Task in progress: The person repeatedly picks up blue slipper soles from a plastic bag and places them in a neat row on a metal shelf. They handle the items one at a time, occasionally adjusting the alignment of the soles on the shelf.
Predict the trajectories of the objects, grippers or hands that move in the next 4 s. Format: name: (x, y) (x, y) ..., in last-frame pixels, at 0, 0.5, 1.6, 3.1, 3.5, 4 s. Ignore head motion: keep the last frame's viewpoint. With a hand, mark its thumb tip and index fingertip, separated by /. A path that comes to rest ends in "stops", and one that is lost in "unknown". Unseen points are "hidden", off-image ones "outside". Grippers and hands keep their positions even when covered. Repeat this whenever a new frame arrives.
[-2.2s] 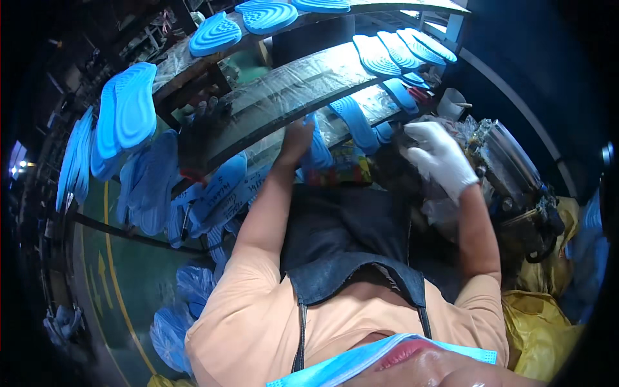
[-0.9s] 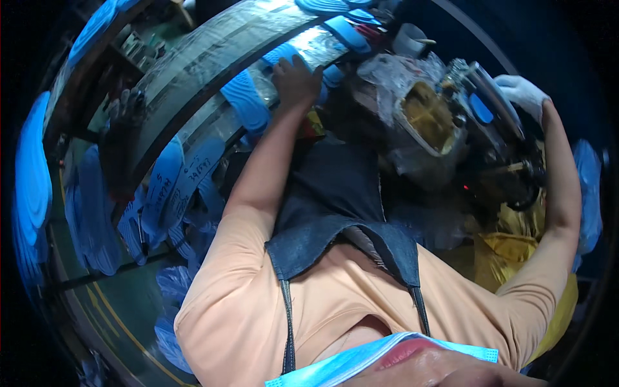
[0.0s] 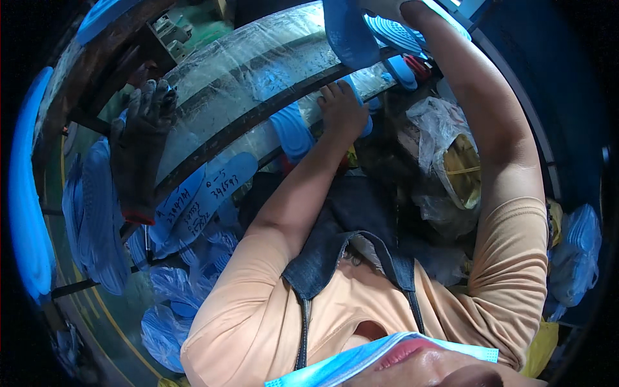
blue ridged insole: (350, 34) (331, 36) stops
blue ridged insole: (356, 99) (411, 153) (515, 161) (285, 53) stops
blue ridged insole: (291, 131) (291, 131) (291, 131) (293, 108) (536, 292) (233, 92)
left hand: (361, 105)/(331, 82) (376, 132)/(381, 97) (302, 118)/(269, 99) (297, 123)/(289, 96) (482, 219)/(496, 198) (380, 128)/(363, 109)
right hand: (358, 8)/(351, 5) (481, 64)/(470, 47) (527, 138)/(521, 128) (452, 48)/(446, 34) (556, 149)/(552, 135) (519, 145)/(510, 140)

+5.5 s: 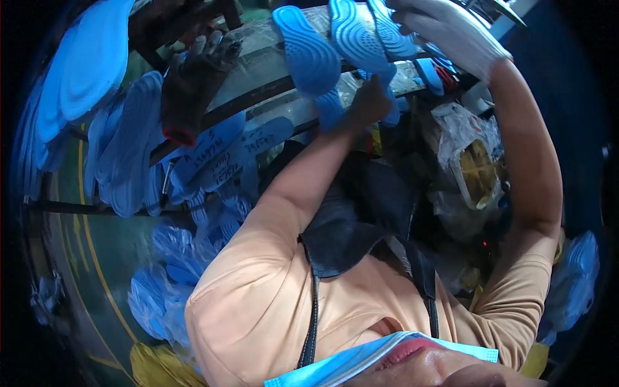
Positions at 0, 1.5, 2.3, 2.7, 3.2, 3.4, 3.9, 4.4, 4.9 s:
blue ridged insole: (385, 92) (556, 117) (515, 9) (540, 25) hidden hidden hidden hidden hidden
blue ridged insole: (328, 108) hidden hidden (340, 110) (500, 221) (505, 211) (520, 186) (543, 38) (501, 2)
left hand: (388, 104)/(382, 75) (337, 99)/(323, 78) (340, 105)/(331, 108) (333, 90)/(324, 79) (500, 198)/(508, 215) (496, 187)/(499, 201) (402, 102)/(380, 79) (398, 109)/(381, 81) (396, 113)/(380, 83)
right hand: (412, 24)/(399, 13) (567, 118)/(561, 108) (513, 15)/(517, 14) (538, 37)/(539, 29) (574, 161)/(577, 144) (561, 175)/(560, 161) (537, 177)/(533, 174) unknown

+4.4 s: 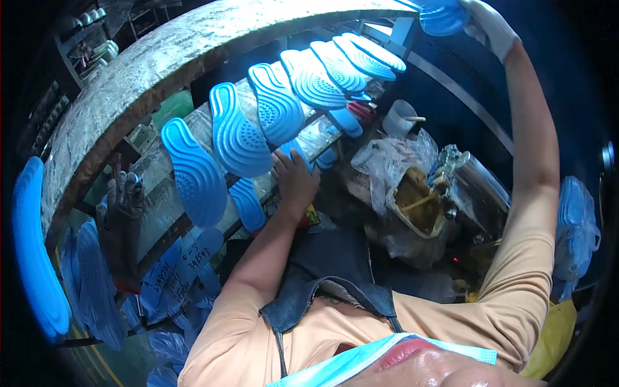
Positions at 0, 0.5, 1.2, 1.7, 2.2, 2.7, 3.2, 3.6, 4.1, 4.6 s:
blue ridged insole: (443, 16) (380, 1) outside outside hidden hidden hidden hidden (407, 6) (407, 6)
blue ridged insole: (293, 155) (293, 155) (282, 159) (306, 192) (329, 204) (449, 241) (463, 193) (486, 142) outside (370, 1)
blue ridged insole: (248, 204) (248, 204) (248, 204) (248, 204) (248, 204) (248, 204) (248, 204) (248, 204) (248, 204) (251, 184)
left hand: (318, 169)/(291, 149) (317, 174)/(291, 151) (292, 168)/(284, 147) (297, 198)/(309, 168) (317, 216)/(337, 174) (447, 255)/(463, 232) (331, 196)/(317, 180) (263, 184)/(236, 173) (256, 186)/(239, 172) (262, 187)/(245, 175)
right hand: (466, 3)/(456, 5) outside/(380, 3) (396, 2)/(409, 3) outside/(403, 1) (400, 4)/(415, 1) (513, 153)/(515, 126) (487, 170)/(481, 164) (497, 126)/(492, 123) outside (385, 12)/(379, 1)

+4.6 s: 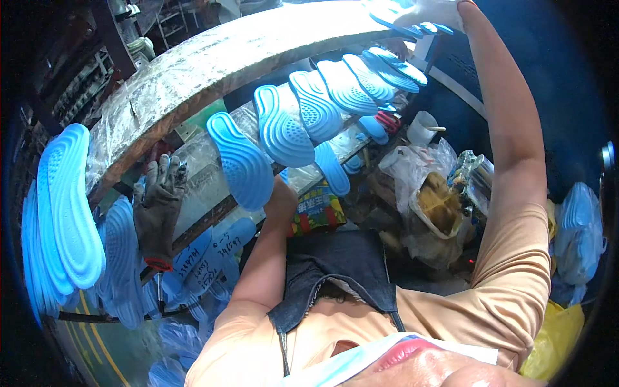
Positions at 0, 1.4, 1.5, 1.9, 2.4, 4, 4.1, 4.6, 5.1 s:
blue ridged insole: (284, 179) (481, 199) (481, 199) (489, 109) (374, 20) hidden hidden (377, 24) hidden
blue ridged insole: (332, 168) (332, 168) (332, 168) (332, 168) (322, 154) (477, 195) (477, 195) (435, 51) (349, 21)
left hand: (291, 187)/(275, 174) (365, 176)/(350, 161) (346, 166)/(323, 150) (342, 170)/(319, 153) (328, 175)/(317, 156) (397, 213)/(399, 214) (383, 213)/(386, 214) (375, 214)/(377, 213) (371, 214)/(373, 212)
right hand: (406, 31)/(401, 20) (497, 170)/(489, 166) (493, 172)/(486, 170) (501, 96)/(493, 92) outside (491, 168)/(483, 162) (488, 170)/(483, 162) (460, 32)/(449, 30) outside

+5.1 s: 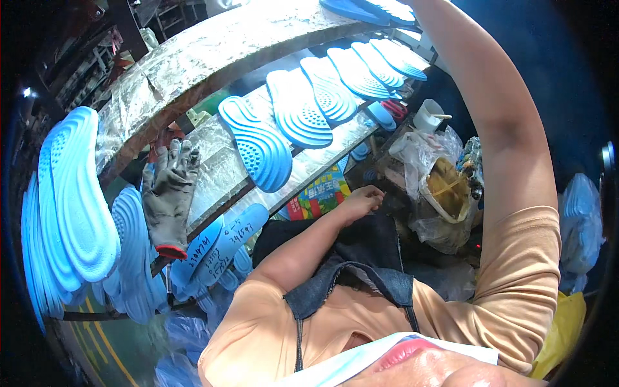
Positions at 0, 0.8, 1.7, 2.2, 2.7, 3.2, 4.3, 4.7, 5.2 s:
left hand: (379, 199)/(380, 197) (395, 216)/(393, 219) (453, 290)/(448, 287) (418, 376)/(423, 374) outside outside (470, 284)/(470, 275) (469, 281)/(468, 266) (463, 309)/(470, 299)
right hand: outside (518, 235)/(522, 211) outside (422, 382)/(433, 379) outside outside outside outside outside

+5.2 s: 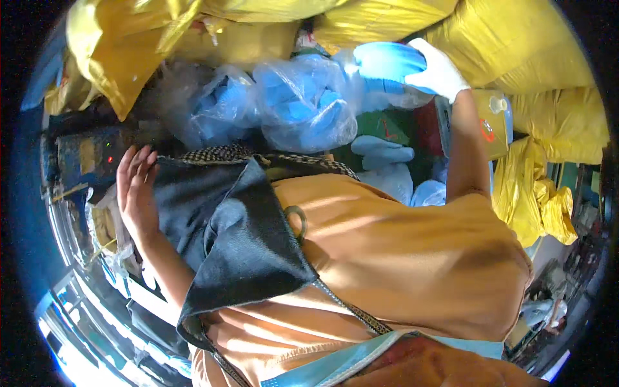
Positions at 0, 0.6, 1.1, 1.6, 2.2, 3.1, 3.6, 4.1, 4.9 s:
stack of blue insoles: (390, 66) (201, 93) (192, 99) (197, 94) (160, 104) (176, 314) stops
left hand: (136, 179)/(135, 152) (200, 152)/(165, 150) (187, 154)/(159, 159) (194, 149)/(165, 147) (176, 120)/(165, 92) (147, 316)/(148, 313) (149, 321)/(149, 320) (149, 334)/(148, 334) (146, 332)/(145, 331)
right hand: (406, 76)/(403, 47) (243, 78)/(228, 41) (234, 86)/(217, 49) (236, 80)/(217, 49) (185, 125)/(165, 62) outside (375, 90)/(371, 90) (383, 89)/(387, 88) (373, 94)/(379, 92)

